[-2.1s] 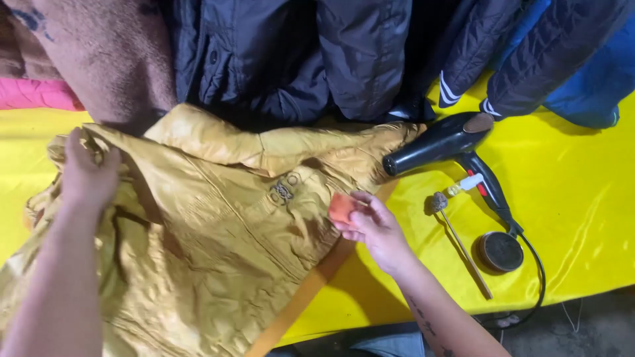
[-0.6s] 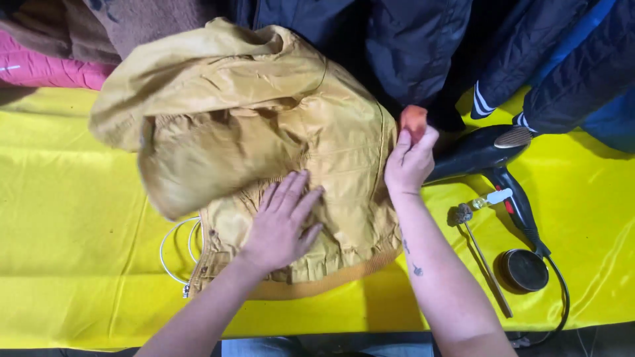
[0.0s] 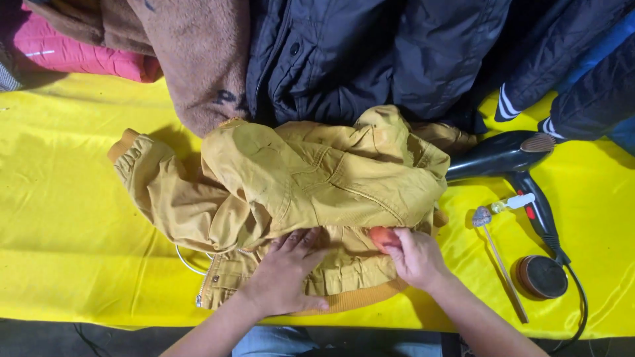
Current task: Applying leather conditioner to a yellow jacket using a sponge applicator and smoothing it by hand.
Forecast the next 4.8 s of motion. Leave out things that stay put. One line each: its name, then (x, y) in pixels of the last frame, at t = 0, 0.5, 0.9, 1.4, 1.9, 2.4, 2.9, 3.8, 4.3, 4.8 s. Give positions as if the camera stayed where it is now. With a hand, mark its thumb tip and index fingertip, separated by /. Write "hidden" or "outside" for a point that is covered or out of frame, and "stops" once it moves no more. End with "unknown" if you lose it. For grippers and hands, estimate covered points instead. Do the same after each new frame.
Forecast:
yellow leather jacket: (303, 198) (319, 219) (325, 196) (324, 210) (323, 207) (321, 215) (310, 192) (310, 200) stops
orange sponge applicator: (385, 238) (404, 288) (379, 185) (386, 202) (365, 245) (406, 240) (389, 222) (346, 281) (338, 283) (333, 288)
left hand: (332, 309)/(343, 246) (320, 214)/(301, 213) (368, 176)/(369, 136) (351, 271)/(343, 225) (352, 283)/(348, 233) (334, 284)/(323, 246) (333, 241)/(314, 189) (328, 291)/(332, 267) (328, 292)/(333, 259) (325, 290)/(332, 258)
right hand: (391, 244)/(392, 237) (410, 302)/(415, 284) (383, 197)/(390, 187) (389, 213)/(393, 206) (370, 257)/(366, 232) (410, 251)/(411, 234) (387, 227)/(388, 219) (342, 281)/(342, 274) (344, 284)/(338, 283) (335, 285)/(333, 285)

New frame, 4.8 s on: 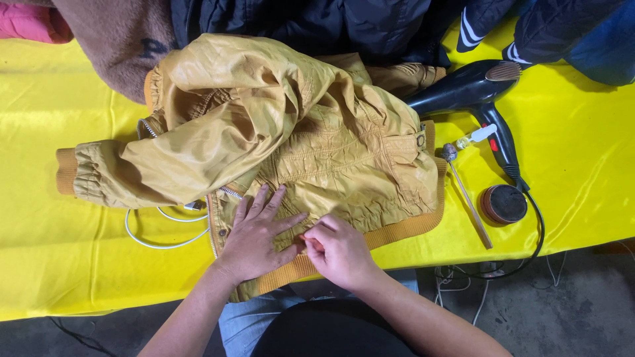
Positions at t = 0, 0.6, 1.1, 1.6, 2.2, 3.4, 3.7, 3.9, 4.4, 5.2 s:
orange sponge applicator: (310, 243) (308, 246) (343, 235) (311, 245) (503, 202) (472, 193) (377, 205) (356, 213) (340, 223) (326, 235)
left hand: (301, 246)/(306, 214) (296, 250)/(301, 228) (300, 256)/(300, 227) (301, 256)/(300, 226) (297, 256)/(297, 228) (297, 252)/(297, 224) (298, 252)/(297, 223) (299, 252)/(298, 223) (300, 250)/(298, 223) (302, 248)/(303, 224)
right hand: (312, 240)/(309, 240) (301, 243)/(304, 243) (337, 231)/(341, 234) (308, 242)/(308, 241) (500, 200)/(498, 198) (473, 194)/(475, 184) (389, 207)/(385, 197) (366, 212)/(356, 202) (337, 231)/(335, 210) (321, 234)/(323, 233)

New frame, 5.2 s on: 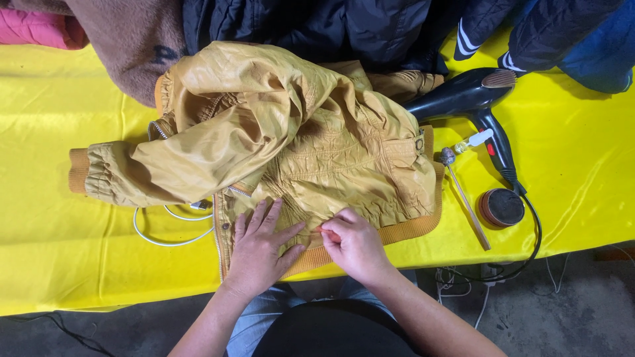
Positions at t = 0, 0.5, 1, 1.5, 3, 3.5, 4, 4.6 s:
orange sponge applicator: (327, 234) (311, 237) (333, 236) (308, 240) (360, 229) (354, 229) (348, 232) (371, 230)
coiled white cable: (172, 224) (172, 224) (172, 224) (172, 224) (172, 224) (172, 224) (172, 224) (192, 218)
left hand: (304, 247)/(305, 223) (303, 248)/(303, 222) (303, 247)/(303, 225) (301, 248)/(301, 225) (302, 246)/(303, 223) (331, 251)/(330, 225) (330, 252)/(330, 226) (196, 213)/(172, 207)
right hand: (323, 233)/(325, 232) (304, 237)/(307, 232) (331, 234)/(328, 236) (306, 238)/(306, 236) (352, 227)/(353, 226) (349, 226)/(352, 229) (341, 229)/(344, 231) (360, 226)/(363, 225)

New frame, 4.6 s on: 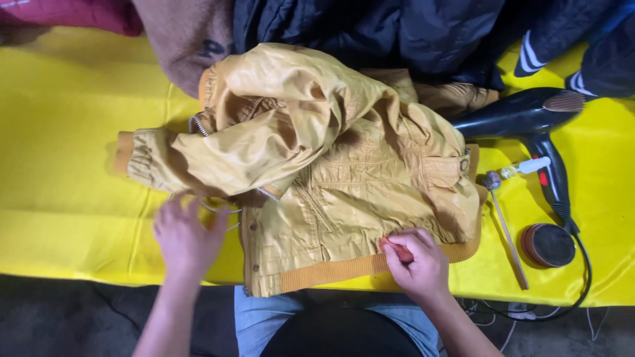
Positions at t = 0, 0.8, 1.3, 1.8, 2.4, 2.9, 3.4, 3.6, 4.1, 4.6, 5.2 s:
orange sponge applicator: (398, 250) (386, 243) (389, 245) (386, 241) (386, 241) (384, 246) (430, 230) (435, 225) (380, 245) (388, 247) (403, 239)
coiled white cable: (220, 211) (125, 263) (187, 312) hidden hidden hidden hidden hidden hidden hidden hidden
left hand: (225, 208)/(203, 199) (82, 236)/(84, 216) (171, 299)/(173, 289) (177, 227)/(181, 216) (158, 200)/(163, 187) unknown
right hand: (387, 245)/(389, 244) (377, 250)/(392, 229) (379, 253)/(393, 231) (374, 254)/(389, 230) (391, 247)/(387, 233) (371, 256)/(386, 233) (429, 235)/(439, 222) (438, 226)/(440, 224) (374, 243)/(379, 242) (379, 241)/(385, 250) (395, 237)/(401, 239)

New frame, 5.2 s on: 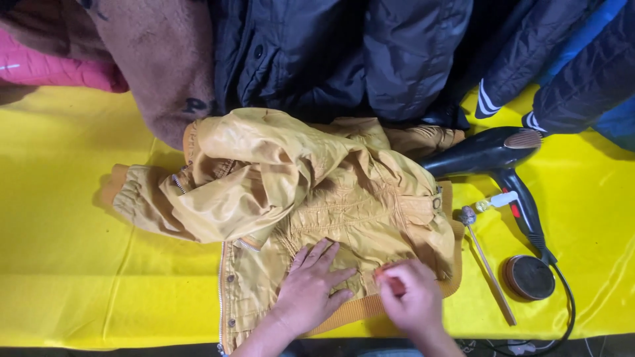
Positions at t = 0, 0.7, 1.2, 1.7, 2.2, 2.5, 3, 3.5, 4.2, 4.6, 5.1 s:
orange sponge applicator: (388, 280) (381, 284) (411, 277) (375, 289) (361, 290) (399, 282) stops
wooden stick dauber: (489, 268) (489, 268) (489, 268) (489, 268) (489, 268) (489, 268) (489, 268) (474, 245) (479, 275) stops
small bottle with white cap: (497, 200) (497, 200) (497, 200) (497, 200) (497, 200) (497, 200) (497, 200) (497, 200) (494, 198) (621, 263) (609, 274)
right hand: (380, 278)/(387, 280) (370, 280)/(378, 286) (404, 274)/(409, 276) (362, 285)/(369, 286) (354, 285)/(357, 284) (389, 278)/(393, 280) (474, 235)/(486, 224) (474, 242)/(474, 228) (486, 195)/(495, 184) (614, 250)/outside (587, 266)/(634, 257)

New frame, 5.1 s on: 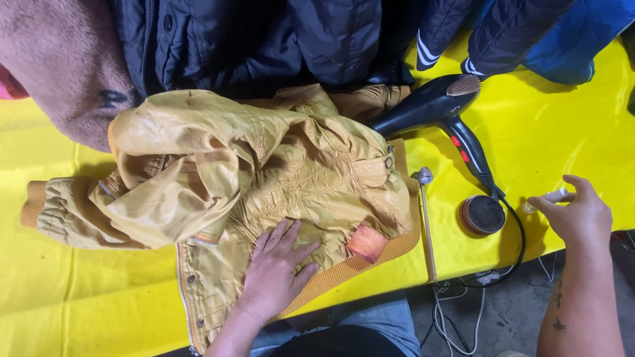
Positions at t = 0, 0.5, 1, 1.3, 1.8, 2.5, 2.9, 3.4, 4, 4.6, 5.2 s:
orange sponge applicator: (366, 243) (367, 239) (325, 256) (361, 242) (331, 250) (328, 255) (374, 240) (355, 250) (335, 257) (326, 263) (347, 260)
left hand: (321, 264)/(320, 243) (301, 256)/(307, 243) (317, 263)/(319, 240) (316, 263)/(320, 241) (321, 262)/(322, 237) (318, 261)/(322, 239) (319, 260)/(323, 238) (320, 260)/(323, 238) (319, 261)/(320, 239) stops
right hand: (529, 196)/(566, 181) (363, 256)/(372, 226) (318, 259)/(316, 252) (354, 239)/(354, 239) (328, 250)/(331, 250) (322, 253)/(329, 256) (367, 238)/(372, 245) (346, 248)/(351, 251) (331, 252)/(333, 258) (324, 259)/(325, 263) (341, 257)/(338, 257)

